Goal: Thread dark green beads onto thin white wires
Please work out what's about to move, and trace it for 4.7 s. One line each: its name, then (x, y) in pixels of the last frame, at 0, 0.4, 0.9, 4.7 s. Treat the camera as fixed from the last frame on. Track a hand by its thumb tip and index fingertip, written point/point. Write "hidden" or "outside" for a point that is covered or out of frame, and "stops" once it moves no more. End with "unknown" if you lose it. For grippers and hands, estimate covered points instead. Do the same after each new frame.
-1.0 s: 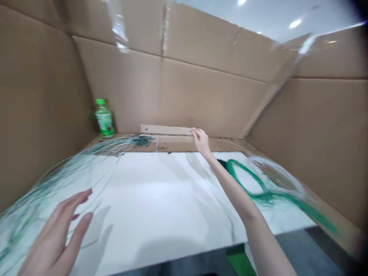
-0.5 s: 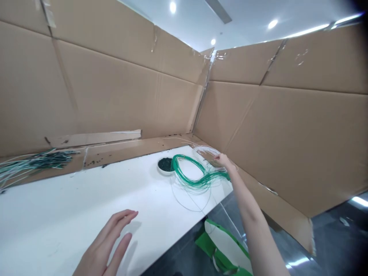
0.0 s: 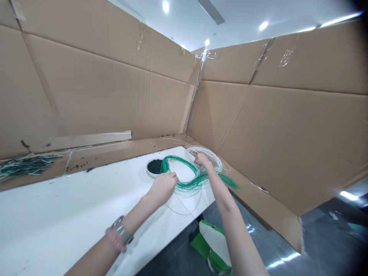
thin white wire: hidden (199, 155) (209, 143) (8, 148)
thin green wire: (176, 184) (185, 181) (188, 179) hidden
left hand: (177, 184)/(177, 184) (188, 180)/(187, 175) (191, 179)/(191, 176) (52, 186)/(34, 238)
right hand: (193, 158)/(195, 156) (193, 158)/(195, 157) (206, 127)/(206, 127) unknown

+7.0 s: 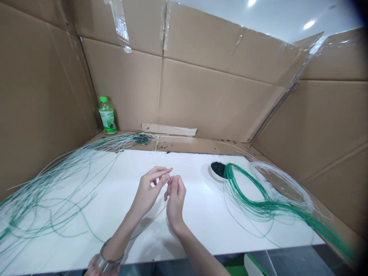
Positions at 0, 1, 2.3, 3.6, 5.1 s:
thin white wire: (154, 219) (142, 217) (130, 227) stops
thin green wire: (153, 221) (142, 217) (130, 227) stops
pinch of dark green beads: hidden (216, 167) (187, 167) stops
left hand: (169, 175)/(174, 173) (156, 172)/(154, 179) (148, 175)/(147, 181) stops
right hand: (175, 176)/(168, 187) (210, 165)/(213, 163) (186, 165)/(188, 164) (187, 164)/(189, 164) (189, 165)/(191, 165)

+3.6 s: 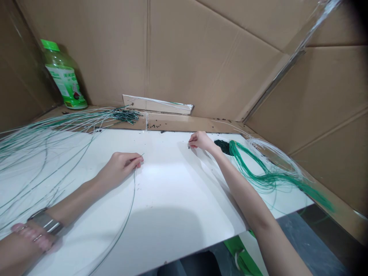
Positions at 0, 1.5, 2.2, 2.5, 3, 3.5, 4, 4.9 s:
thin white wire: (124, 223) (124, 223) (125, 224) (125, 223) (125, 222) (127, 215) (123, 214) (123, 214)
thin green wire: (126, 223) (126, 223) (126, 224) (126, 223) (126, 222) (127, 215) (123, 214) (123, 214)
right hand: (186, 144)/(188, 143) (188, 145)/(190, 145) (190, 141)/(191, 143) (195, 135)/(197, 136) (203, 132)/(203, 133) (197, 139)/(198, 140) (193, 142)/(193, 142) (193, 141)/(193, 141)

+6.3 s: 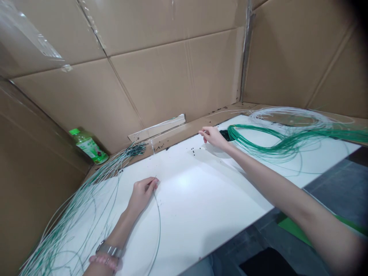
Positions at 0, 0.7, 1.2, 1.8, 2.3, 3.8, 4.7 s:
right hand: (198, 134)/(200, 135) (196, 135)/(197, 135) (196, 136)/(198, 135) (197, 137)/(198, 136) (197, 139)/(198, 137) (217, 136)/(219, 133) (196, 147)/(198, 146)

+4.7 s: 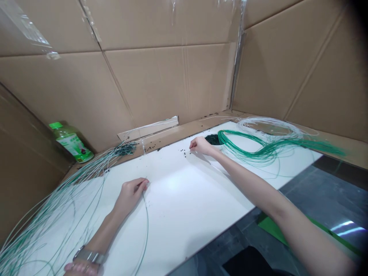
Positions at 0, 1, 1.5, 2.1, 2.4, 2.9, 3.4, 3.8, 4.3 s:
right hand: (188, 149)/(189, 148) (189, 151)/(190, 149) (189, 151)/(191, 150) (188, 151)/(190, 150) (189, 151)/(190, 149) (190, 150)/(192, 148) (191, 150)/(192, 148) (207, 141)/(209, 139) (206, 141)/(208, 139)

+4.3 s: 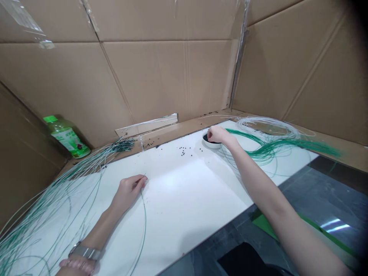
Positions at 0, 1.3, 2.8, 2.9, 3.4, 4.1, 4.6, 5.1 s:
thin white wire: (145, 230) (145, 234) (155, 242) (155, 243) (155, 244) (172, 229) (176, 221) (162, 204)
thin green wire: (145, 230) (145, 234) (156, 244) (156, 245) (155, 245) (170, 233) (175, 223) (160, 207)
left hand: (146, 178)/(147, 184) (146, 179)/(147, 185) (143, 172)/(144, 175) (143, 172)/(143, 175) (143, 173)/(143, 175) (159, 153)/(159, 153) (167, 147)/(165, 145) (149, 120)/(149, 121)
right hand: (205, 139)/(207, 137) (188, 146)/(189, 145) (143, 171)/(145, 176) (143, 171)/(145, 176) (142, 173)/(145, 178) (167, 158)/(166, 160) (168, 157)/(169, 161) (164, 129)/(165, 133)

